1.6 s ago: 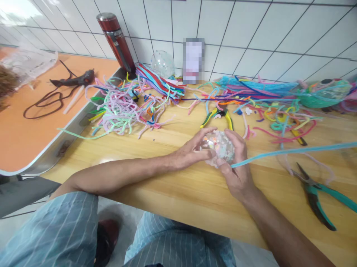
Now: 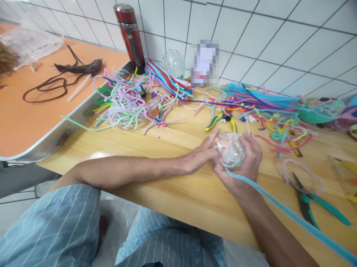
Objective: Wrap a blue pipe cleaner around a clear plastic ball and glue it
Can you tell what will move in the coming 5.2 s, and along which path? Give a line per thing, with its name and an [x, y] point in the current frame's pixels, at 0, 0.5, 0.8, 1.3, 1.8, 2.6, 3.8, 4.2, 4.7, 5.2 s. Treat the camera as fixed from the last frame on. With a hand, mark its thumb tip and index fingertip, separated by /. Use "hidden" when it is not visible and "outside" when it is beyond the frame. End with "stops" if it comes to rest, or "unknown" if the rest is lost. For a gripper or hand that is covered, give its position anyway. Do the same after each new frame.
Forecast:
clear plastic ball with sequins: [229, 151] [228, 150] [228, 150] [227, 151] [226, 151] [228, 154] [227, 158] [226, 158] [225, 157] [222, 156]
light blue pipe cleaner: [290, 213] [288, 213] [265, 217] [168, 169] [166, 172] [196, 225] [186, 228] [187, 227] [268, 232] [213, 228]
left hand: [220, 156]/[219, 130] [221, 160]/[219, 130] [222, 158]/[218, 130] [222, 159]/[225, 132] [223, 159]/[223, 133] [224, 155]/[229, 131] [222, 151]/[230, 134] [223, 153]/[231, 136] [222, 153]/[229, 136] [220, 153]/[228, 135]
right hand: [213, 157]/[239, 137] [217, 157]/[238, 136] [217, 156]/[237, 136] [215, 156]/[236, 137] [214, 156]/[234, 137] [215, 161]/[238, 138] [214, 165]/[239, 143] [213, 166]/[235, 143] [211, 165]/[231, 141] [211, 162]/[228, 142]

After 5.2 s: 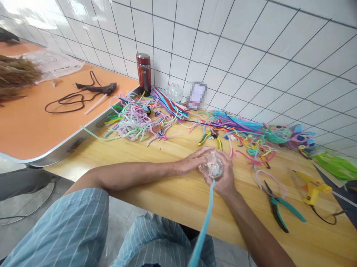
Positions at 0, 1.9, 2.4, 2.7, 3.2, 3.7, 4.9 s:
light blue pipe cleaner: [206, 224] hidden hidden hidden [261, 123] [264, 127] [183, 154]
left hand: [210, 162]/[216, 149] [209, 161]/[212, 150] [209, 159]/[211, 150] [210, 158]/[211, 150] [213, 162]/[211, 149] [215, 166]/[212, 150] [212, 175]/[217, 152]

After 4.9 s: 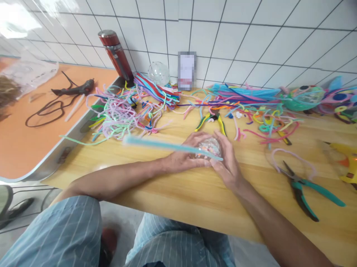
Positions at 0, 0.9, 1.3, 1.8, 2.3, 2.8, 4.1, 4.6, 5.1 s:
clear plastic ball with sequins: [209, 150] [205, 151] [205, 144] [208, 149] stops
light blue pipe cleaner: [173, 147] [177, 206] [179, 101] [212, 119] [205, 125] [185, 131] [178, 118] [238, 101] [238, 90]
left hand: [210, 167]/[214, 137] [204, 161]/[210, 138] [199, 133]/[205, 129] [200, 138]/[206, 133] [204, 148]/[209, 132] [207, 155]/[206, 136] [203, 171]/[213, 132] [206, 170]/[216, 138] [206, 171]/[217, 139]
right hand: [210, 161]/[215, 134] [199, 163]/[217, 134] [198, 161]/[222, 130] [196, 160]/[222, 132] [198, 160]/[220, 135] [196, 161]/[215, 139] [202, 159]/[215, 139] [206, 162]/[216, 141] [206, 163]/[216, 145]

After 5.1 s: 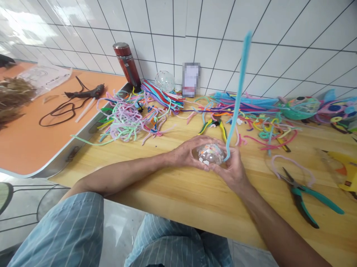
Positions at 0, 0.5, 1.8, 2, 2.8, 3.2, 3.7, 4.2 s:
clear plastic ball with sequins: [210, 154] [209, 154] [210, 152] [210, 151] [212, 152] [212, 150] [214, 147] [211, 145]
light blue pipe cleaner: [239, 99] [255, 95] [283, 117] [284, 145] [257, 208] [248, 212] [292, 177] [285, 175]
left hand: [208, 174]/[219, 143] [206, 176]/[216, 137] [208, 172]/[216, 141] [205, 175]/[214, 135] [205, 167]/[214, 138] [206, 169]/[212, 130] [212, 173]/[206, 133] [208, 160]/[205, 130]
right hand: [208, 166]/[218, 150] [208, 166]/[218, 147] [202, 159]/[220, 147] [203, 161]/[221, 148] [203, 164]/[215, 144] [204, 164]/[219, 144] [204, 154]/[224, 141] [203, 157]/[218, 138]

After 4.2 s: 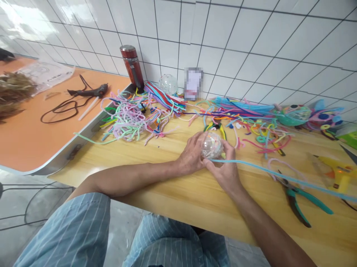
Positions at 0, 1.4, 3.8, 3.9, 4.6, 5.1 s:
light blue pipe cleaner: [282, 176] [265, 132] [279, 156] [275, 149] [262, 156] [261, 151]
yellow glue gun: [338, 173] [338, 173] [327, 152] [317, 154] [232, 168] [231, 169]
left hand: [209, 161]/[207, 132] [212, 161]/[215, 132] [215, 160]/[214, 134] stops
right hand: [204, 158]/[219, 140] [216, 145]/[216, 145] [316, 155]/[314, 157] unknown

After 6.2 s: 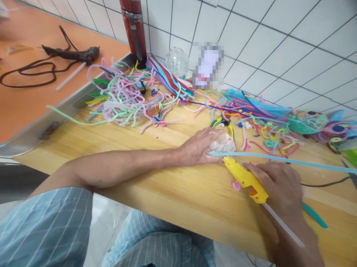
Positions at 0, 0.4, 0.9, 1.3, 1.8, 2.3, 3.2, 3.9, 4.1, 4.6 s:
light blue pipe cleaner: [283, 159] [284, 157] [282, 150] [282, 163] [281, 150] [281, 161] [279, 156] [277, 155] stops

